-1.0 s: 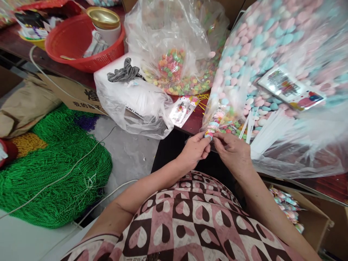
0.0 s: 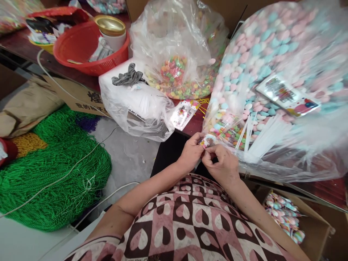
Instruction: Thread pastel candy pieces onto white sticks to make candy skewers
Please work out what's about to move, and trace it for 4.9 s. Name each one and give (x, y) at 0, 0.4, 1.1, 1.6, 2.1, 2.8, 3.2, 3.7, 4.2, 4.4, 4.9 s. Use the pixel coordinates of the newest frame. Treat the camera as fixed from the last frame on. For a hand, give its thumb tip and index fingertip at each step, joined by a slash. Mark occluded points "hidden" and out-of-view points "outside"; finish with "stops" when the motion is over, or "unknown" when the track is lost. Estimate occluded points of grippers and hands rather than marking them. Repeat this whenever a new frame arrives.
wrapped candy skewer: (209, 140) (212, 121) (204, 116) (205, 115) (213, 114) (232, 132) (227, 126) (198, 115) (174, 107) (173, 106) (195, 110)
gold twist tie: hidden hidden hidden hidden hidden hidden hidden hidden hidden (205, 106) (199, 125)
left hand: (213, 140)/(209, 138) (210, 129)/(212, 138) (215, 142)/(210, 144) (214, 124)/(218, 124) (222, 129)/(219, 140) (229, 149)/(217, 161) (220, 138)/(216, 149) (193, 126)/(193, 135) (178, 117)/(181, 126) (178, 116)/(180, 125) (196, 122)/(196, 130)
right hand: (209, 151)/(206, 154) (205, 148)/(201, 150) (215, 143)/(209, 132) (216, 143)/(208, 140) (211, 142)/(209, 156) (224, 137)/(222, 145) (221, 132)/(219, 126) (201, 116)/(199, 112) (205, 108)/(205, 110) (209, 107)/(209, 108) (207, 128)/(206, 131)

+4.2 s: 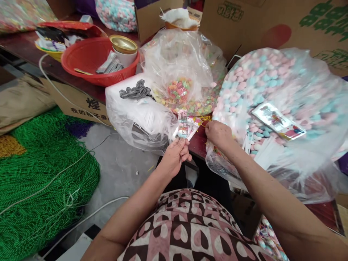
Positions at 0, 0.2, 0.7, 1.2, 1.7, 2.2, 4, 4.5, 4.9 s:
wrapped candy skewer: (183, 125) (183, 125) (203, 129) (210, 134) (212, 135) (213, 136) (197, 153) (204, 136) (220, 148)
gold twist tie: hidden (207, 124) (206, 144) (207, 149) (208, 150) (202, 145) (215, 141) (207, 157) (213, 161)
left hand: (188, 136)/(188, 144) (187, 135)/(188, 143) (204, 142)/(203, 148) (209, 147)/(203, 153) (208, 149)/(202, 155) (210, 146)/(208, 157) unknown
right hand: (208, 126)/(207, 128) (212, 125)/(211, 126) (213, 148)/(212, 150) (215, 152)/(212, 153) (213, 152)/(211, 154) (210, 150)/(209, 154) (219, 142)/(215, 146) (214, 156)/(205, 160) (220, 164)/(212, 166)

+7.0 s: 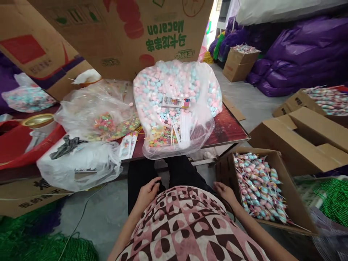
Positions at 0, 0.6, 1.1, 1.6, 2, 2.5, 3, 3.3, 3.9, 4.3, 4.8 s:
large plastic bag of pastel candies: (177, 107) (177, 107) (177, 107) (177, 107) (177, 107) (177, 107) (177, 107) (183, 105) (173, 106) (174, 108) (181, 111)
left hand: (159, 183)/(161, 178) (159, 180)/(162, 176) (162, 170)/(165, 168) (160, 167)/(163, 169) (158, 166)/(161, 178) (157, 136)/(155, 132) (157, 135)/(152, 130) (145, 134)/(145, 136) (134, 133)/(138, 140) (131, 144)/(136, 150) (155, 123)/(154, 112)

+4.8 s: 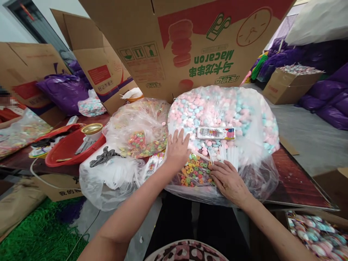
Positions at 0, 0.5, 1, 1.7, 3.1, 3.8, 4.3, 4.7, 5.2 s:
large plastic bag of pastel candies: (223, 141) (223, 141) (223, 141) (223, 141) (217, 143) (213, 137) (215, 134) stops
stack of printed candy wrappers: (216, 133) (216, 133) (216, 133) (216, 133) (202, 143) (220, 112) (222, 116) (227, 122) (227, 122)
left hand: (188, 149)/(189, 136) (165, 124)/(170, 122) (164, 125)/(166, 124) (191, 157)/(196, 157) (166, 127)/(169, 129) (161, 129)/(164, 128) (167, 134)/(168, 126) (201, 169)/(204, 168) (193, 170)/(192, 168)
right hand: (213, 174)/(209, 176) (214, 176)/(209, 177) (213, 175)/(210, 176) (212, 171)/(208, 171) (206, 152)/(210, 139) (222, 121)/(226, 111) (228, 123)/(231, 112) (214, 165)/(211, 166) (212, 164)/(217, 165)

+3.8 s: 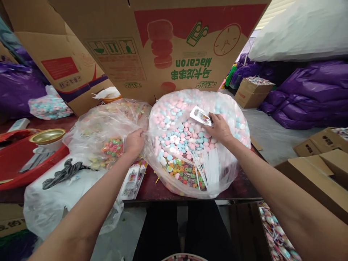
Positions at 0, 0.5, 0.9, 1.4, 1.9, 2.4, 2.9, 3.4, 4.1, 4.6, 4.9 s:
stack of printed candy wrappers: (202, 117) (204, 121) (209, 127) stops
white stick: hidden hidden hidden hidden (189, 161) (199, 157) (171, 157) (183, 171) (196, 185) (200, 214) (202, 221)
round blue candy piece: hidden hidden hidden hidden hidden hidden hidden (173, 171) (177, 177) (181, 179) (182, 180)
left hand: (142, 135)/(146, 133) (150, 141)/(150, 131) (186, 176)/(190, 174) (178, 178)/(178, 175) (178, 177)/(180, 173) (173, 174)/(174, 171) (170, 173)/(171, 170) (174, 170)/(174, 165) (179, 176)/(180, 170) (181, 178)/(181, 170) (183, 180)/(183, 172)
right hand: (204, 126)/(207, 116) (210, 128)/(212, 117) (199, 170)/(195, 171) (196, 170)/(201, 169) (197, 166)/(199, 167) (202, 156)/(201, 153) (171, 158)/(173, 158) (174, 171)/(177, 175) (192, 184)/(187, 178) (192, 201)/(185, 195) (192, 200)/(188, 199)

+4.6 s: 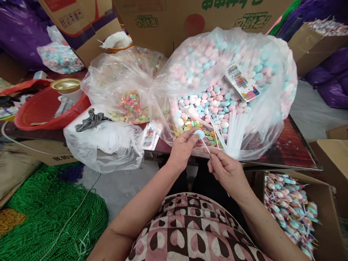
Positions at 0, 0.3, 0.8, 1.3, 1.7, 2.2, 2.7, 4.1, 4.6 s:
white stick: (215, 165) (219, 170) (223, 171) (235, 161) (230, 160) (231, 146) (226, 171) (217, 167) (226, 158)
round blue candy piece: (200, 135) (201, 136) (200, 137) (204, 139) (204, 140) (200, 138) (199, 138) (205, 143) (222, 144)
left hand: (201, 133)/(200, 128) (203, 135)/(202, 129) (202, 135)/(202, 130) (206, 137)/(203, 132) (207, 138)/(204, 133) (201, 137)/(201, 135) (203, 136)/(201, 132) (203, 146)/(211, 140) (205, 136)/(215, 130)
right hand: (209, 154)/(201, 150) (211, 153)/(205, 152) (217, 153)/(213, 157) (240, 135)/(235, 139) (239, 134)/(238, 138) (240, 136)/(241, 140) (221, 151)/(216, 152) (213, 158)/(208, 163) (222, 149)/(218, 156)

